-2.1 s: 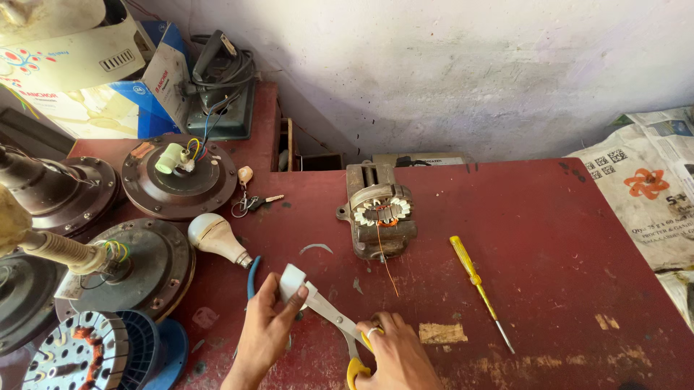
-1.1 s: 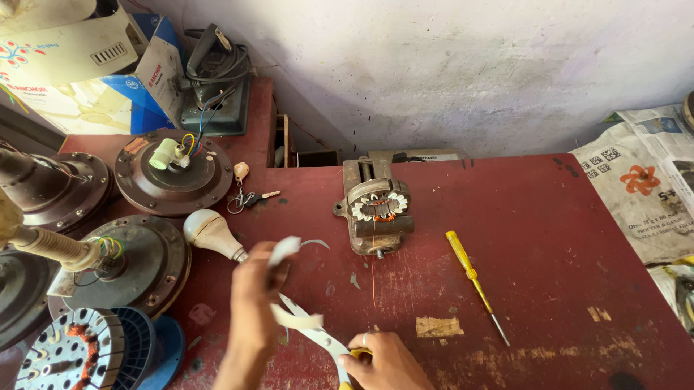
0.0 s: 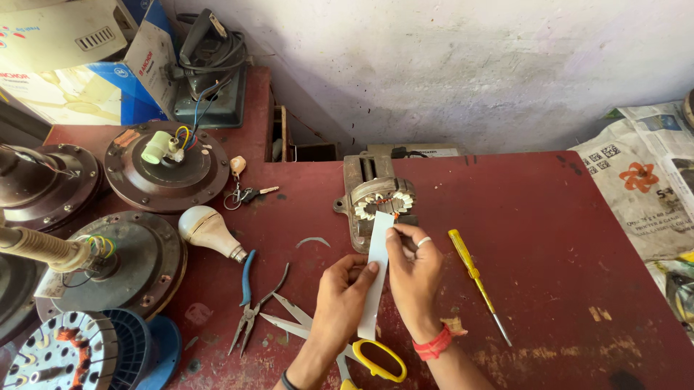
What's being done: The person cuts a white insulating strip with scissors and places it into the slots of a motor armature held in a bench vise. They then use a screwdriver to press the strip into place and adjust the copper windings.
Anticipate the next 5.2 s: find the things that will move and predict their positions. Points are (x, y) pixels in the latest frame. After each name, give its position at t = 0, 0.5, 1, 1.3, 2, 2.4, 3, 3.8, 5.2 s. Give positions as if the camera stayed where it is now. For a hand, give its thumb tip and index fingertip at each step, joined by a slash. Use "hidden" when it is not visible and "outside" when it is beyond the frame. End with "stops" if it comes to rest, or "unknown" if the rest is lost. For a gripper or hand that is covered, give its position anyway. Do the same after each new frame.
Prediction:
yellow-handled scissors: (345, 350) (345, 350) (345, 350) (345, 350) (337, 347) (333, 349) (388, 349) (368, 344) (362, 338)
long white insulating strip: (375, 271) (384, 260) (360, 224) (366, 221) (312, 268) (309, 274) (272, 264) (307, 289) (309, 290)
left hand: (375, 263)/(381, 267) (383, 250)/(384, 256) (344, 226)/(344, 225) (347, 222)/(345, 217) (319, 253)/(326, 248) (315, 257)/(323, 256) (283, 242)/(291, 250) (323, 270)/(321, 282) (327, 272)/(322, 282)
right hand: (391, 234)/(390, 230) (383, 224)/(392, 213) (380, 225)/(378, 224) (377, 224)/(374, 227) (352, 388)/(347, 347) (352, 389)/(348, 341) (398, 389)/(375, 342) outside/(359, 332) (353, 386)/(356, 342)

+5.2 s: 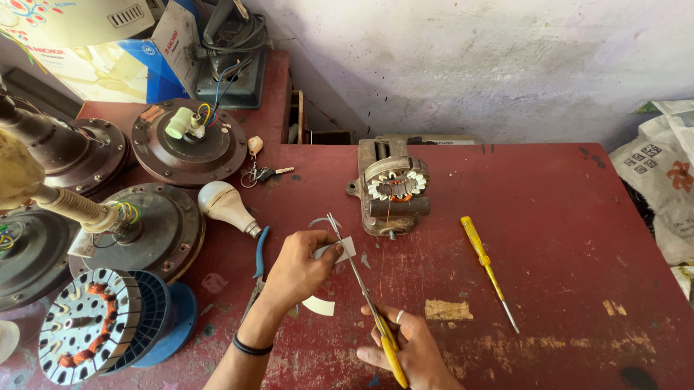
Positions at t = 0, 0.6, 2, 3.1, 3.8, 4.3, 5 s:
yellow-handled scissors: (372, 309) (370, 311) (369, 318) (399, 304) (395, 305) (387, 304) (387, 301)
long white insulating strip: (323, 260) (324, 265) (287, 312) (236, 328) stops
small white insulation piece: hidden hidden (343, 266) (346, 266) (337, 243) (351, 247) (356, 237)
left hand: (340, 246)/(335, 256) (338, 254)/(338, 257) (315, 268)/(312, 268) (332, 271)/(340, 262) (332, 244)/(336, 244) (352, 245)/(356, 241) (357, 245)/(359, 238)
right hand: (361, 357)/(366, 318) (358, 362)/(366, 326) (376, 369)/(369, 343) (392, 345)/(392, 314) (380, 355)/(393, 296) (368, 354)/(389, 294) (369, 357)/(387, 296)

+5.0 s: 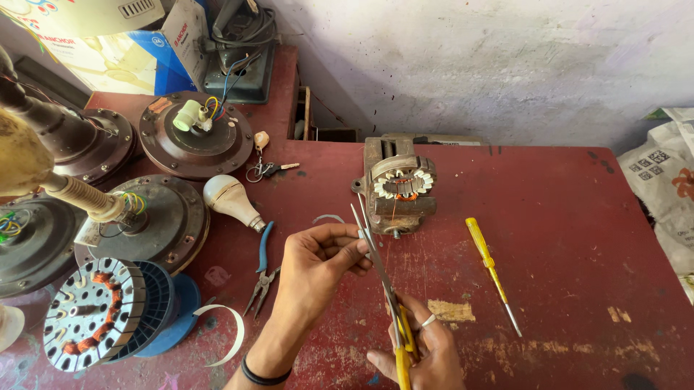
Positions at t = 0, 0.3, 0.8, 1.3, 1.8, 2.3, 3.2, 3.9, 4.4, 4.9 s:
yellow-handled scissors: (391, 300) (392, 299) (391, 299) (391, 300) (391, 300) (470, 289) (453, 279) stops
small white insulation piece: (362, 235) (363, 235) (363, 236) (362, 236) (359, 236) (359, 236) (389, 248) (402, 181) (396, 189) (396, 209)
left hand: (364, 244)/(365, 237) (364, 244)/(367, 236) (365, 245)/(366, 238) (363, 245)/(365, 236) (362, 244)/(363, 236) (352, 229)/(359, 232) (395, 246)/(397, 242) (354, 245)/(356, 239) (354, 246)/(356, 240) (351, 237)/(355, 234)
right hand: (372, 356)/(391, 296) (374, 356)/(393, 295) (369, 356)/(390, 296) (373, 359)/(390, 295) (374, 356)/(390, 297) (454, 324)/(484, 288) (402, 255)/(395, 241) (397, 200)/(399, 181) (396, 196)/(399, 185) (396, 214)/(397, 206)

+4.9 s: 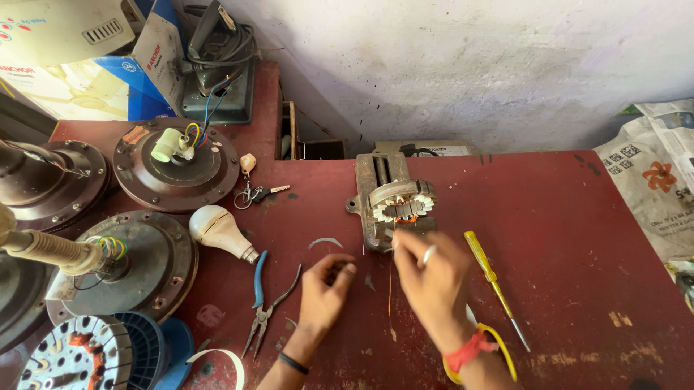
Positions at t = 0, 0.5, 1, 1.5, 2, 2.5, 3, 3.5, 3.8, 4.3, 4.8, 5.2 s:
yellow-handled scissors: (473, 323) (473, 323) (456, 303) (466, 313) (458, 307) (466, 345) (402, 351) (421, 318) (430, 322) (428, 323) (424, 327) (480, 346)
small white insulation piece: (395, 233) (357, 305) (343, 295) (347, 294) (347, 295) (342, 288) (342, 285) (343, 285) (344, 283) (344, 281) (345, 285) (347, 303)
left hand: (350, 265)/(353, 260) (348, 290)/(346, 283) (335, 295)/(339, 283) (343, 295)/(340, 283) (342, 297)/(341, 287) (337, 298)/(334, 289) (342, 315)/(336, 286) (343, 316)/(337, 286) (342, 314)/(336, 286) (342, 314)/(336, 285) (344, 315)/(338, 288) (340, 310)/(340, 301)
right hand: (398, 243)/(399, 235) (384, 307)/(382, 299) (443, 298)/(456, 273) (483, 299)/(500, 269) (438, 300)/(454, 274) (462, 306)/(448, 290) (357, 318)/(364, 305) (373, 293)/(375, 290) (365, 294)/(375, 294) (364, 287)/(374, 292) (365, 291)/(371, 288) (428, 308)/(433, 303)

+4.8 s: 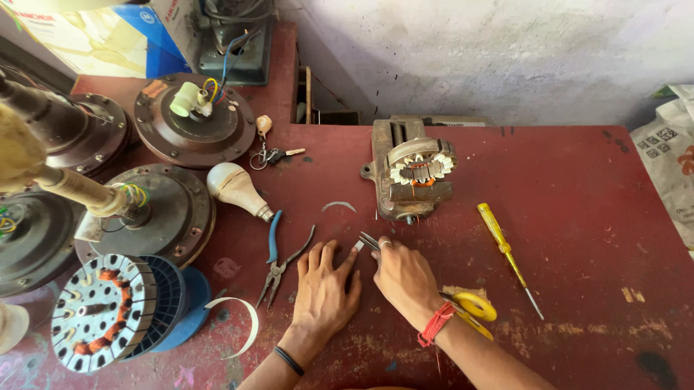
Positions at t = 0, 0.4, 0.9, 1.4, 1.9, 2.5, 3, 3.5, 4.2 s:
yellow-handled scissors: (434, 290) (489, 308) (510, 303) (504, 296) stops
small white insulation piece: (359, 245) (360, 262) (362, 260) (380, 258) (403, 257) (413, 212) (408, 201) (414, 208) (406, 208)
left hand: (358, 272)/(352, 247) (353, 268)/(354, 260) (353, 267)/(359, 258) (363, 269)/(367, 260) (406, 252)/(399, 223) (413, 200)/(410, 213) (406, 193)/(410, 204) (413, 198)/(419, 196) (401, 197)/(407, 201)
right hand: (379, 252)/(384, 250) (440, 267)/(445, 264) (458, 259)/(470, 252) (379, 301)/(379, 276) (410, 261)/(407, 251) (420, 225)/(422, 204) (415, 211)/(414, 198) (418, 210)/(418, 199) (410, 216)/(408, 206)

